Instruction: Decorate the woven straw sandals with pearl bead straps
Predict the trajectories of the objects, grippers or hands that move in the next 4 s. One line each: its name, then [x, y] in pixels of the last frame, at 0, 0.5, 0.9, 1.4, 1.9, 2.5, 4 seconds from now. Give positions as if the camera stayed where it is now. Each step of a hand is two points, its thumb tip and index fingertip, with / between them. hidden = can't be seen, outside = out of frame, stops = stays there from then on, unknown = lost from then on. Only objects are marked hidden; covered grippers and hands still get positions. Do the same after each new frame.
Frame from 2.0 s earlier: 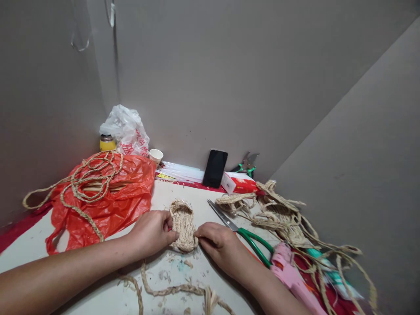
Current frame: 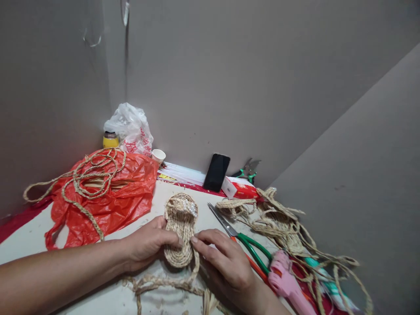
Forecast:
woven straw sandal: [180, 229] [179, 223] [176, 225] [179, 231] [172, 225] [174, 226] [178, 226]
long braided straw rope: [184, 285] [193, 284] [184, 281] [187, 287] [180, 285] [197, 283] [196, 298]
left hand: [186, 249]/[195, 232] [192, 229]/[193, 220] [190, 233]/[193, 225] [192, 243]/[200, 235] [188, 236]/[191, 224] [190, 231]/[187, 226] [192, 246]/[191, 233]
right hand: [205, 254]/[191, 245] [206, 251]/[189, 240] [206, 253]/[185, 241] [205, 261]/[187, 250] [210, 249]/[203, 241] [189, 245]/[192, 254] [186, 248]/[194, 251]

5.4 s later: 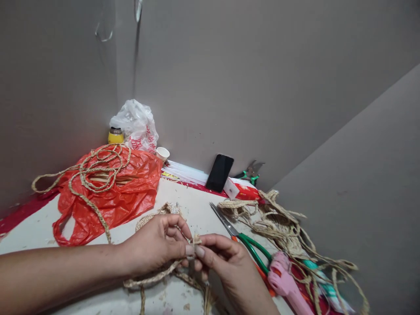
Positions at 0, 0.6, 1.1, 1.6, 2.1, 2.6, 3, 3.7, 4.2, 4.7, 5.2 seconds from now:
long braided straw rope: [164, 274] [166, 274] [174, 273] [175, 275] [172, 276] [192, 255] [192, 254] [168, 285] [166, 285] [171, 283] [157, 291]
left hand: [202, 248]/[188, 240] [200, 246]/[192, 243] [200, 244]/[190, 242] [201, 247]/[192, 246] [200, 246]/[186, 240] [195, 255]/[194, 256] [194, 253]/[192, 254] [191, 252]/[192, 253] [187, 249]/[189, 254] [191, 252]/[192, 253] [184, 252]/[188, 256]
right hand: [195, 245]/[193, 245] [195, 245]/[197, 245] [196, 248]/[197, 247] [196, 248]/[196, 246] [195, 250]/[198, 252] [192, 251]/[196, 250] [192, 248]/[195, 243] [189, 252]/[195, 249] stops

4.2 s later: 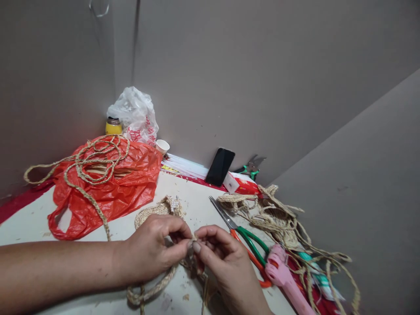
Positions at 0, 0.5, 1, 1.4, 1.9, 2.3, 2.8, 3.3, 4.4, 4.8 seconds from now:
long braided straw rope: [167, 278] [172, 276] [158, 284] [173, 274] [180, 275] [183, 273] [200, 255] [200, 252] [189, 240] [190, 246]
left hand: [188, 243]/[190, 248] [192, 245]/[193, 246] [185, 245]/[190, 250] [191, 239]/[190, 241] [198, 244]/[190, 242] [202, 241]/[190, 240] [185, 267]/[199, 276] [184, 276]/[203, 285] [196, 242]/[187, 242] [196, 243]/[185, 240]
right hand: [191, 242]/[194, 239] [192, 243]/[197, 243] [190, 244]/[194, 243] [199, 245]/[199, 247] [201, 247]/[201, 252] [201, 244]/[202, 250] [199, 232]/[194, 273] [200, 239]/[200, 251] [192, 238]/[192, 241] [193, 240]/[193, 242]

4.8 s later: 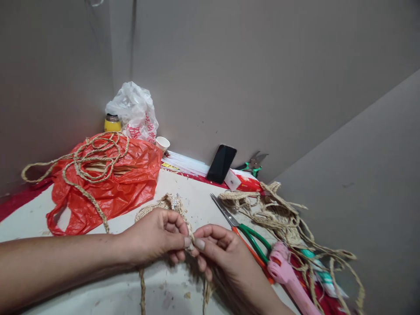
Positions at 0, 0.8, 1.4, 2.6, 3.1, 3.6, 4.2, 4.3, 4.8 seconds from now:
long braided straw rope: [191, 244] [192, 238] [195, 242] [190, 241] [191, 242] [191, 241] [188, 231] stops
left hand: [197, 242]/[186, 238] [197, 240]/[187, 236] [196, 249]/[191, 242] [197, 240]/[185, 236] [192, 239]/[186, 237] [191, 237]/[188, 237] [196, 235]/[187, 236] [194, 235]/[185, 235] [194, 232]/[186, 230]
right hand: [194, 239]/[194, 240] [190, 250]/[194, 246] [197, 251]/[199, 250] [187, 245]/[192, 249] [197, 250]/[192, 256] [196, 252]/[189, 252] [199, 259]/[186, 248] [199, 265]/[186, 247] [193, 237]/[192, 249]

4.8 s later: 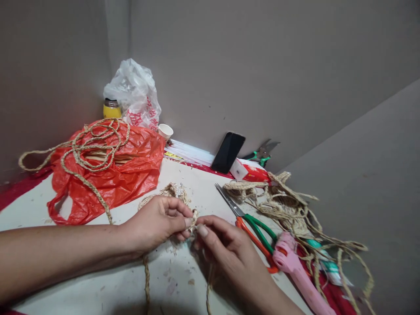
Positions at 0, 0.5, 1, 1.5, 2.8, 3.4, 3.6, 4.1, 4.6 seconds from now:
long braided straw rope: [194, 221] [198, 224] [197, 223] [196, 228] [195, 227] [194, 223] [196, 223] [191, 226] [195, 249]
left hand: [199, 223]/[190, 220] [203, 231]/[194, 226] [205, 232]/[196, 225] [201, 235]/[194, 225] [196, 260]/[202, 244] [198, 270]/[200, 256] [200, 275]/[200, 260] [190, 286]/[197, 266] [189, 244]/[211, 239]
right hand: [198, 227]/[197, 239] [192, 229]/[191, 248] [194, 230]/[192, 249] [195, 233]/[197, 253] [195, 230]/[203, 256] [194, 226]/[200, 248] [196, 226]/[206, 251] [195, 236]/[205, 252] [199, 243]/[209, 266]

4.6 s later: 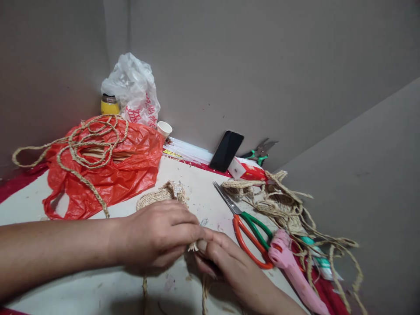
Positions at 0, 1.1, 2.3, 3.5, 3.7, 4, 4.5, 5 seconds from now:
long braided straw rope: [193, 247] [200, 259] [180, 255] [161, 265] [157, 264] [146, 259] [130, 235] [159, 234]
left hand: [187, 242]/[210, 237] [187, 259]/[196, 249] [193, 245]/[193, 251] [190, 236]/[189, 240] [195, 235]/[190, 236] [197, 237]/[190, 236] [193, 207]/[184, 210] [149, 214]/[147, 222]
right hand: [197, 240]/[207, 263] [200, 249]/[202, 257] [203, 253]/[196, 259] [198, 237]/[196, 247] [200, 237]/[194, 232] [199, 237]/[193, 239] [203, 232]/[207, 247] [195, 230]/[187, 216]

